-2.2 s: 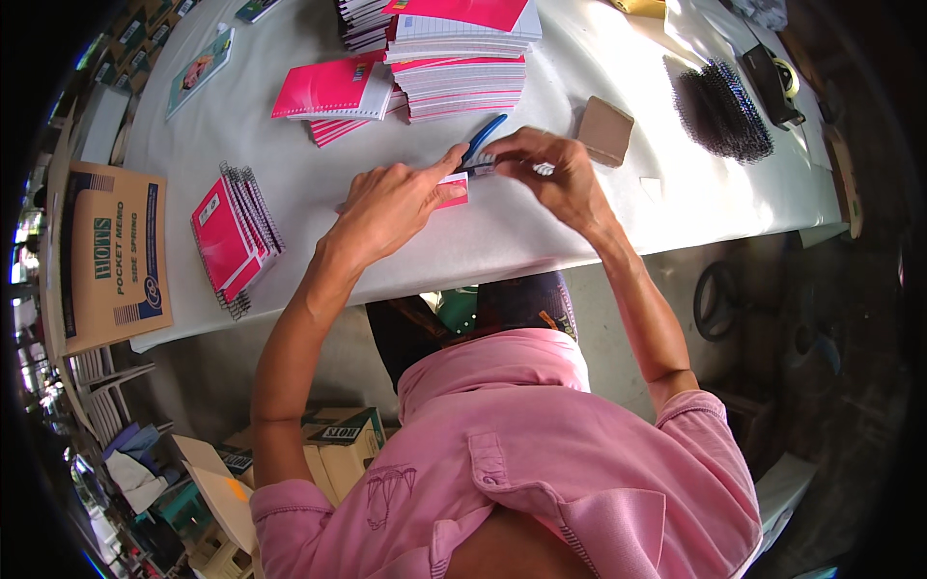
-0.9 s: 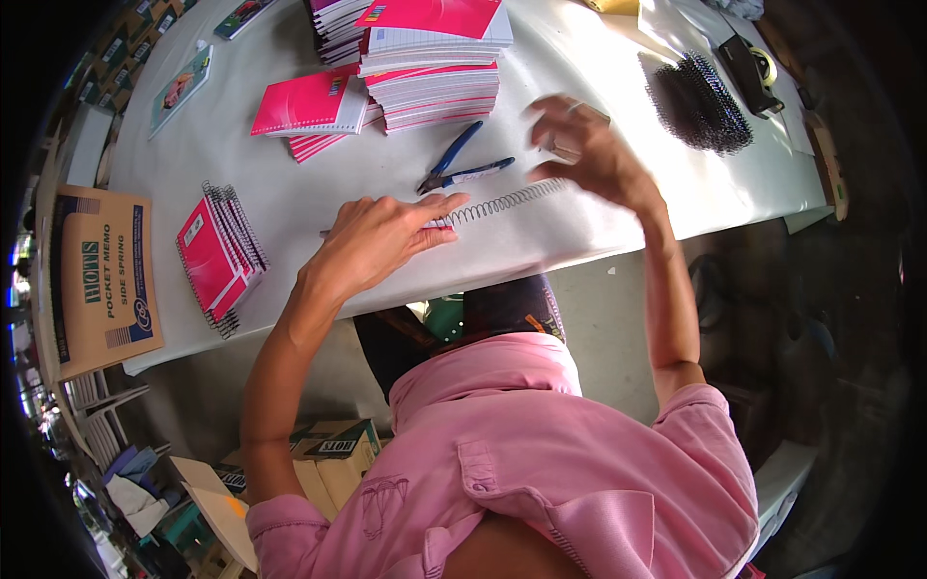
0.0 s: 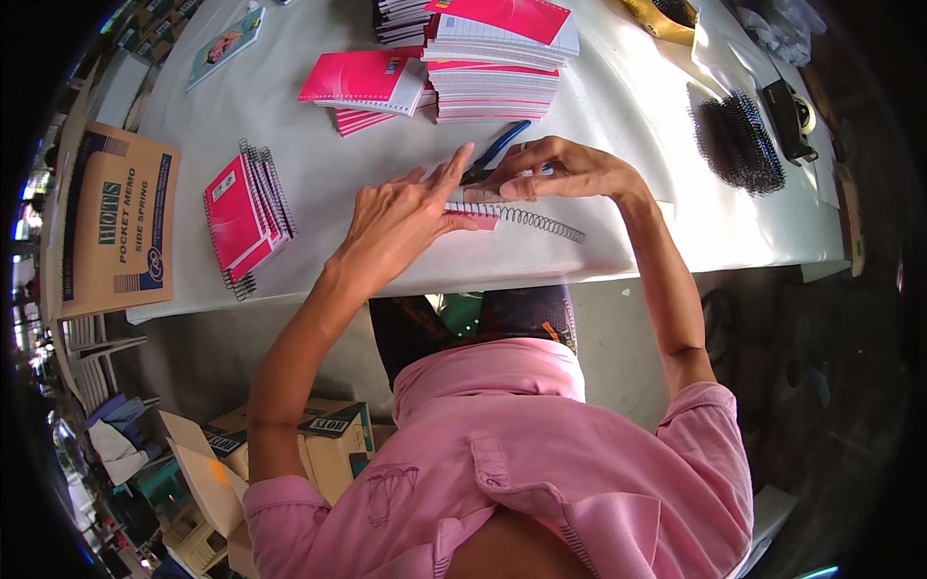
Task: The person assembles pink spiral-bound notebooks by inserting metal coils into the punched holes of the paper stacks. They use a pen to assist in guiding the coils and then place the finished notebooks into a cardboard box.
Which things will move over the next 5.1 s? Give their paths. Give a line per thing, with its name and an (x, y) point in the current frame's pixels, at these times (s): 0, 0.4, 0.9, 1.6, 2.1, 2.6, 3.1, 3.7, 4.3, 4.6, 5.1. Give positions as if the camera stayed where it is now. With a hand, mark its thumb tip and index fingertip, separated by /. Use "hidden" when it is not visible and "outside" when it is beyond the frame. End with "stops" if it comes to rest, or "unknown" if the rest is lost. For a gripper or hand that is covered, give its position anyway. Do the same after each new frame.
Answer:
pink notebook: (461, 217) (451, 212) (442, 210) (447, 214) (405, 177) (404, 165) (368, 162) (234, 202) stops
pink notebook: (361, 80) (361, 80) (361, 80) (361, 80) (361, 80) (361, 80) (361, 80) (361, 73) (357, 81) (363, 91) (460, 210)
black spiral coil: (513, 216) (506, 209) (492, 198) (460, 202) (418, 178) (414, 167) (383, 169) (257, 186) stops
small brown block: (490, 191) (465, 180) (476, 163) (473, 164) (630, 156) stops
blue-handled cutting pliers: (494, 153) (494, 153) (494, 153) (494, 153) (481, 162) (435, 228) (483, 166) (524, 158) stops
left hand: (463, 225)/(466, 142) (443, 225)/(436, 134) (444, 209)/(371, 118) (429, 207)/(381, 141) (415, 212)/(396, 154) (400, 220)/(389, 154) (373, 207)/(346, 153) (320, 189)/(283, 133) (376, 148)/(342, 125) (419, 183)/(340, 125) (434, 226)/(414, 157)
right hand: (515, 189)/(503, 183) (501, 168)/(485, 175) (479, 162)/(468, 165) (481, 163)/(477, 164) (503, 185)/(493, 149) (448, 246)/(439, 209) (495, 183)/(491, 170) (419, 112)/(394, 91) (400, 113)/(386, 98) (361, 161)/(371, 133) (492, 218)/(502, 190)

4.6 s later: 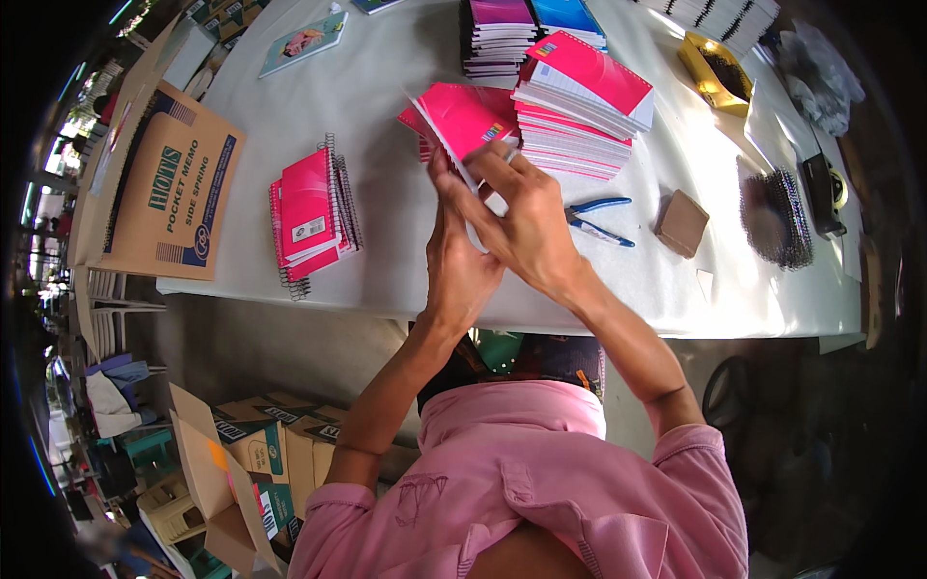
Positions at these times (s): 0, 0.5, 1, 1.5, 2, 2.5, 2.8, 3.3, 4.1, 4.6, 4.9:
pink notebook: (463, 126) (528, 255) (528, 257) (518, 254) (537, 264) (531, 262) (540, 261) (540, 260) (541, 272) (521, 274) (529, 260)
black spiral coil: hidden hidden hidden hidden hidden (639, 206) (606, 243) (601, 245) (564, 272) (592, 286) (597, 260)
small brown block: (681, 224) (681, 224) (681, 224) (681, 224) (681, 224) (681, 224) (681, 224) (681, 224) (681, 224) (582, 259) (569, 237)
left hand: (497, 223)/(437, 154) (503, 265)/(494, 198) (509, 263)/(463, 179) (515, 257)/(465, 177) (536, 270)/(559, 227) (535, 260)/(551, 215) (540, 260)/(563, 215) (549, 259)/(553, 214) (552, 279)/(568, 245) (532, 282)/(544, 219) (532, 272)/(533, 209)
right hand: (455, 194)/(466, 169) (556, 267)/(568, 241) (548, 267)/(564, 239) (521, 266)/(530, 251) (730, 169)/(743, 172) (650, 208)/(644, 192) (589, 256)/(581, 238) (587, 256)/(576, 241) (582, 279)/(582, 248) (606, 268)/(581, 247) (591, 242)/(562, 231)

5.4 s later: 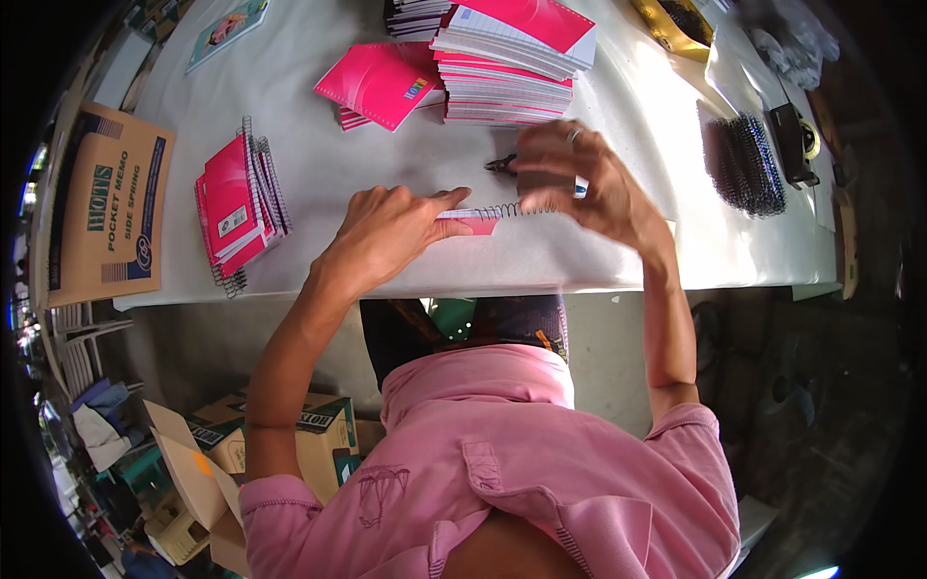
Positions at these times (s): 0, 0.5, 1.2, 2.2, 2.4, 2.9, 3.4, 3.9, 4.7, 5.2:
pink notebook: (461, 223) (460, 226) (444, 234) (443, 210) (444, 208) (457, 210) (459, 210) (446, 195) (442, 174) (219, 150)
black spiral coil: (521, 208) (495, 219) (541, 248) (501, 202) (503, 201) (486, 202) (472, 202) (454, 168) (449, 176) (225, 152)
small brown block: (545, 174) (544, 161) (496, 211) (474, 177) (465, 173) (445, 174) (454, 169) (642, 174) stops
blue-handled cutting pliers: (519, 165) (519, 165) (519, 165) (519, 165) (519, 165) (519, 165) (519, 165) (535, 169) (468, 262) (507, 187)
left hand: (463, 236)/(457, 199) (466, 238)/(460, 202) (454, 250)/(456, 182) (438, 217)/(422, 125) (443, 212)/(396, 113) (442, 207)/(395, 123) (436, 204)/(399, 132) (423, 204)/(423, 160) (410, 219)/(423, 154) (234, 193)/(200, 145)
right hand: (524, 209)/(515, 168) (502, 233)/(510, 218) (505, 240)/(486, 213) (472, 188)/(455, 172) (488, 172)/(448, 165) (463, 179)/(447, 167) (480, 180)/(462, 160) (537, 192)/(539, 149) (473, 254)/(470, 247) (491, 181)/(483, 139)

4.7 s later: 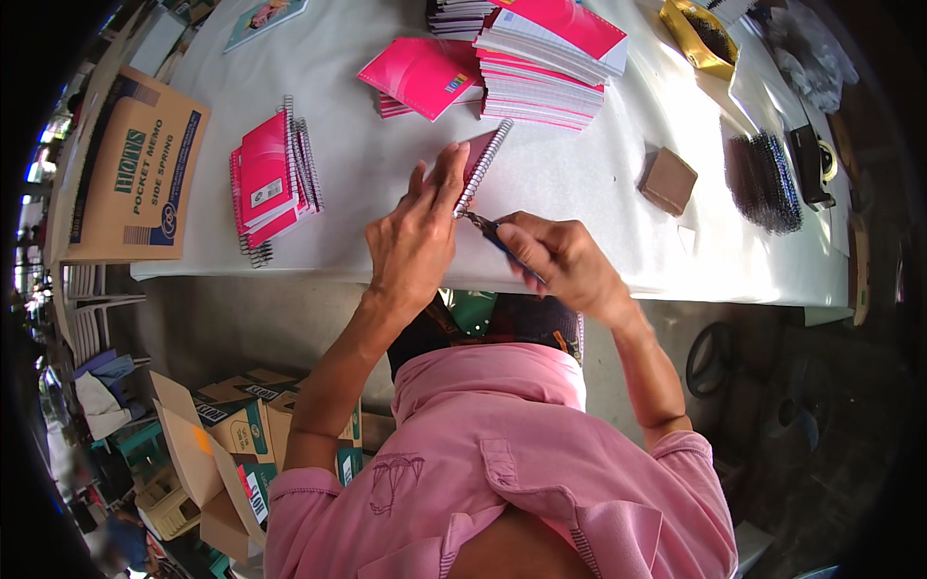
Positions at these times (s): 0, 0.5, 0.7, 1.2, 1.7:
pink notebook: (478, 164) (265, 118) (279, 156) (274, 174) (243, 173)
black spiral coil: (484, 166) (270, 121) (267, 154) (312, 147) (277, 139)
blue-handled cutting pliers: (503, 239) (542, 174) stops
left hand: (442, 206)/(462, 143) (273, 162)/(246, 112) (226, 188)/(231, 116) (247, 161)/(239, 151) (321, 177)/(270, 129)
right hand: (503, 240)/(499, 235) (523, 176)/(518, 136) (370, 173)/(366, 91) (289, 171)/(282, 137) (454, 100)/(414, 68)

